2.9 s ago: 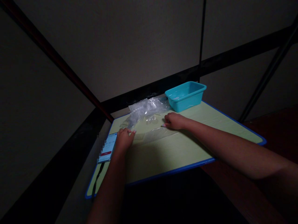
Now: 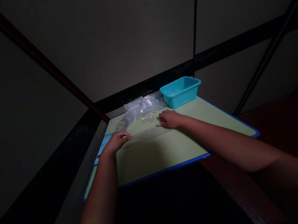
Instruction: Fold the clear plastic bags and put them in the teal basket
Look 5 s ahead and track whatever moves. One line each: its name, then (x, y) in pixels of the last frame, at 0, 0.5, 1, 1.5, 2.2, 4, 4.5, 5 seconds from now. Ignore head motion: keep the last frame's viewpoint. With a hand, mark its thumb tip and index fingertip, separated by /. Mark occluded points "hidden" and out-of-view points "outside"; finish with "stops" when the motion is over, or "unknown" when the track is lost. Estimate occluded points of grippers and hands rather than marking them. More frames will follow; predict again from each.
clear plastic bag: (146, 136) (146, 135) (142, 137) (141, 137) (139, 137) (148, 135) (147, 134) (146, 135)
left hand: (131, 138)/(131, 138) (131, 137)/(131, 139) (130, 136)/(131, 140) (129, 137)/(131, 140) (129, 134)/(130, 138) (148, 129)/(144, 121) (140, 127)/(140, 118) (143, 132)/(138, 126)
right hand: (158, 125)/(161, 121) (158, 125)/(161, 121) (147, 140)/(140, 132) (146, 142)/(138, 135) (137, 145)/(134, 136) unknown

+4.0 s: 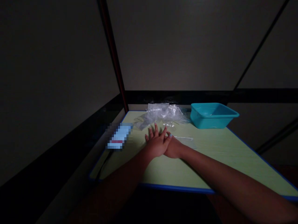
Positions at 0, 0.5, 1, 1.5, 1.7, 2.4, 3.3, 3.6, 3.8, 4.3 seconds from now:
clear plastic bag: (168, 142) (168, 141) (163, 140) (171, 140) (173, 140) (172, 141) (172, 134) (171, 132) (167, 132) (164, 133)
left hand: (171, 136)/(167, 127) (165, 131)/(165, 122) (161, 137)/(157, 128) (166, 140)/(164, 129) (169, 145)/(168, 134) (177, 151)/(169, 133) (177, 144)/(169, 128) (178, 140)/(167, 122) (170, 134)/(164, 119) (167, 126)/(164, 120)

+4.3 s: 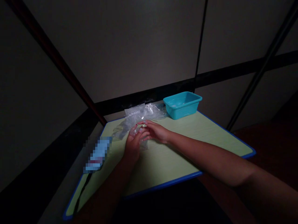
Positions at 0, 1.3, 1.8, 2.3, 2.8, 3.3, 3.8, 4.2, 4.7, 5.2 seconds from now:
clear plastic bag: (141, 137) (134, 145) (133, 145) (132, 147) (132, 146) (138, 145) (135, 147) (138, 145) (139, 145) (134, 146)
left hand: (142, 129)/(139, 124) (128, 143)/(126, 135) (126, 144)/(125, 140) (125, 146)/(125, 143) (124, 143)/(124, 139) (137, 145)/(139, 136) (130, 142)/(129, 133) (134, 141)/(134, 131) (135, 144)/(132, 136) (148, 144)/(148, 133)
right hand: (143, 123)/(139, 125) (145, 141)/(141, 136) (144, 149)/(138, 138) (143, 159)/(134, 142) (141, 161)/(135, 147) (142, 163)/(135, 151) (141, 155)/(135, 142) (143, 149)/(141, 136) (142, 151)/(144, 134) (143, 154)/(142, 136)

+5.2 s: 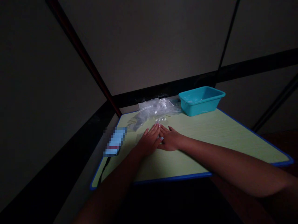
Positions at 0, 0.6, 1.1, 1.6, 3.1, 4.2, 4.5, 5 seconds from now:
clear plastic bag: (147, 138) (153, 138) (149, 139) (152, 139) (147, 139) (152, 138) stops
left hand: (161, 138)/(161, 127) (153, 137)/(152, 130) (148, 134)/(146, 126) (151, 137)/(146, 129) (158, 137)/(155, 127) (149, 135)/(145, 127) (152, 138)/(147, 129) (154, 139)/(148, 129)
right hand: (156, 147)/(155, 129) (155, 147)/(156, 128) (154, 150)/(149, 137) (156, 149)/(153, 133) (155, 148)/(150, 132) (160, 130)/(159, 129) (157, 131)/(161, 131) (156, 135)/(159, 134)

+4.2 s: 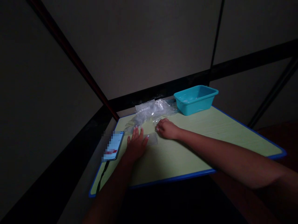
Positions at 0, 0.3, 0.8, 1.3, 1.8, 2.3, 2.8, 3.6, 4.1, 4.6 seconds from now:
clear plastic bag: (150, 139) (151, 139) (150, 138) (152, 138) (152, 138) (153, 137) (156, 135) (158, 135) (159, 136) (158, 138)
left hand: (147, 137)/(142, 129) (150, 140)/(145, 131) (152, 141)/(146, 131) (153, 140)/(145, 131) (152, 141)/(147, 131) (152, 140)/(146, 129) (155, 142)/(152, 131) (158, 142)/(154, 131) (160, 148)/(154, 133) (158, 145)/(154, 134)
right hand: (157, 131)/(157, 130) (154, 132)/(159, 132) (154, 137)/(156, 135) (154, 134)/(154, 133) (154, 131)/(156, 134) (155, 134)/(153, 132) (159, 131)/(157, 127) (165, 131)/(158, 127) (167, 136)/(154, 136) (165, 140)/(159, 142)

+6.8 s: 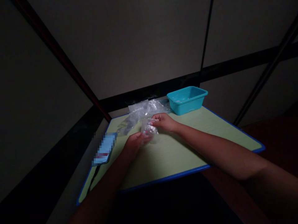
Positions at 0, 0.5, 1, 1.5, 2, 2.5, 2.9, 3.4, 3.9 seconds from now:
clear plastic bag: (149, 130) (149, 135) (151, 133) (153, 136) stops
left hand: (147, 132)/(150, 133) (148, 137)/(148, 137) (145, 137)/(145, 130) (151, 142)/(153, 139) (156, 149)/(158, 144) (152, 142)/(153, 136) (154, 146)/(157, 141) (152, 146)/(157, 140) (157, 151)/(159, 138)
right hand: (149, 125)/(153, 125) (150, 128)/(151, 123) (155, 131)/(151, 123) (155, 131)/(150, 127) (155, 134)/(148, 126) (156, 124)/(158, 123) (154, 128)/(157, 127) (158, 128)/(157, 123) (159, 126)/(158, 124)

